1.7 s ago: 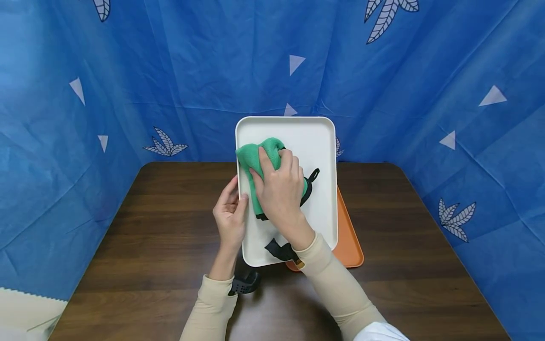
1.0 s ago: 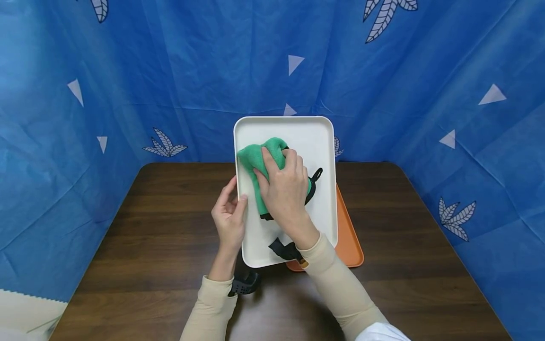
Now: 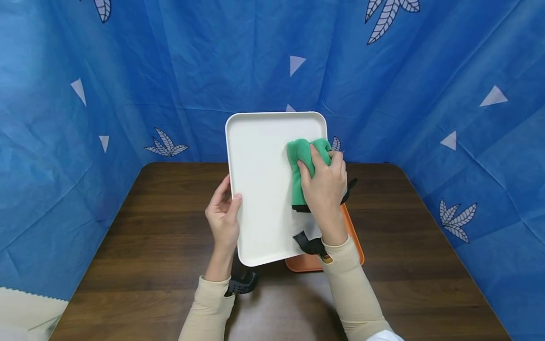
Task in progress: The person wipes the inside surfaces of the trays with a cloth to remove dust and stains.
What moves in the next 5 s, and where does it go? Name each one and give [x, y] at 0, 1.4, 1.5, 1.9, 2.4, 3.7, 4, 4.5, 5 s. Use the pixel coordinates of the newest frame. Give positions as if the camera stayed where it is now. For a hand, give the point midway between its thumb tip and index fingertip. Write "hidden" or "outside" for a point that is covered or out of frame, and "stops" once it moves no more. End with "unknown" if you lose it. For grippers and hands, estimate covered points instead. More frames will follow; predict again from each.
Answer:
green cloth with black trim: [315, 174] [271, 188] [269, 190] [270, 190] [282, 191] [309, 188] [298, 190] [272, 194] [269, 197]
right hand: [305, 151] [254, 168] [250, 171] [250, 172] [264, 172] [299, 167] [285, 168] [256, 175] [249, 178]

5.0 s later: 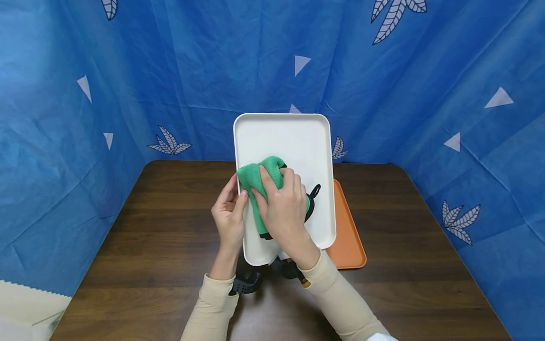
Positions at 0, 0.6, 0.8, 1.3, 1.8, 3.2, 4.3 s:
green cloth with black trim: [274, 196] [292, 198] [302, 197] [318, 195] [308, 197] [278, 207] [316, 204]
right hand: [254, 177] [275, 179] [289, 177] [307, 174] [295, 175] [260, 190] [306, 184]

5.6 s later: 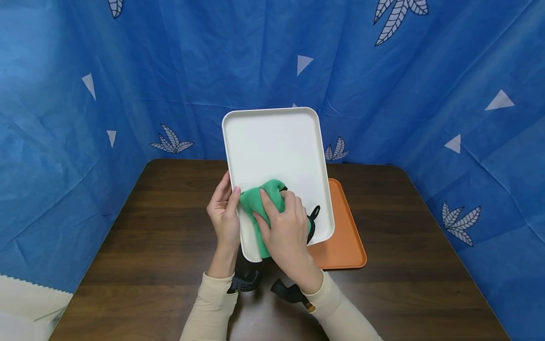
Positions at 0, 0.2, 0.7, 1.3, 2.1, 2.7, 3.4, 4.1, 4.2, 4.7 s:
white rectangular tray: [278, 181] [279, 181] [276, 179] [274, 178] [273, 178] [273, 178] [274, 177] [270, 176] stops
green cloth with black trim: [275, 217] [273, 219] [277, 216] [307, 211] [312, 212] [286, 218] [274, 227] [299, 221] [303, 220] [310, 218]
right hand: [255, 203] [251, 204] [257, 203] [293, 193] [300, 192] [272, 202] [253, 215] [283, 206] [288, 204] [297, 201]

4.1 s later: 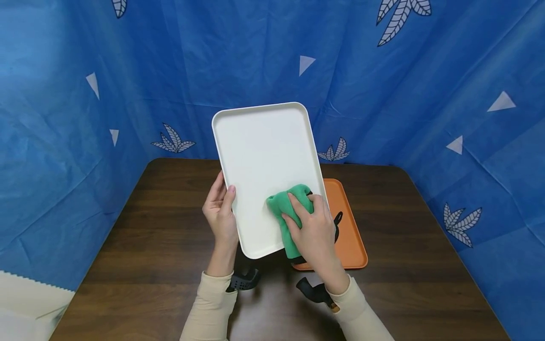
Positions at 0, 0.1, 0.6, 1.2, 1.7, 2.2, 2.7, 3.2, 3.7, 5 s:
green cloth with black trim: [301, 221] [304, 220] [311, 218] [295, 225] [279, 232] [276, 239] [293, 236] [309, 230] [313, 231] [273, 249]
right hand: [285, 206] [290, 204] [299, 201] [282, 209] [262, 219] [257, 228] [275, 223] [295, 216] [300, 215] [255, 235]

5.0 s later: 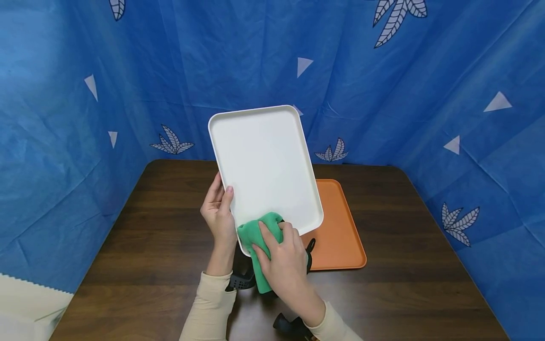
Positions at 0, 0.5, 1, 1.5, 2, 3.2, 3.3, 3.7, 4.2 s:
white rectangular tray: [267, 177] [268, 178] [268, 178] [264, 176] [264, 177] [241, 220] [241, 221] stops
green cloth with black trim: [272, 250] [272, 257] [291, 255] [316, 237] [329, 228] [401, 227] [402, 228] [399, 232] [397, 232]
left hand: [223, 179] [223, 178] [223, 178] [221, 178] [221, 179] [204, 204] [204, 205] [205, 209] [207, 214]
right hand: [254, 236] [253, 245] [273, 241] [302, 224] [317, 213] [397, 214] [397, 214] [395, 216] [393, 217]

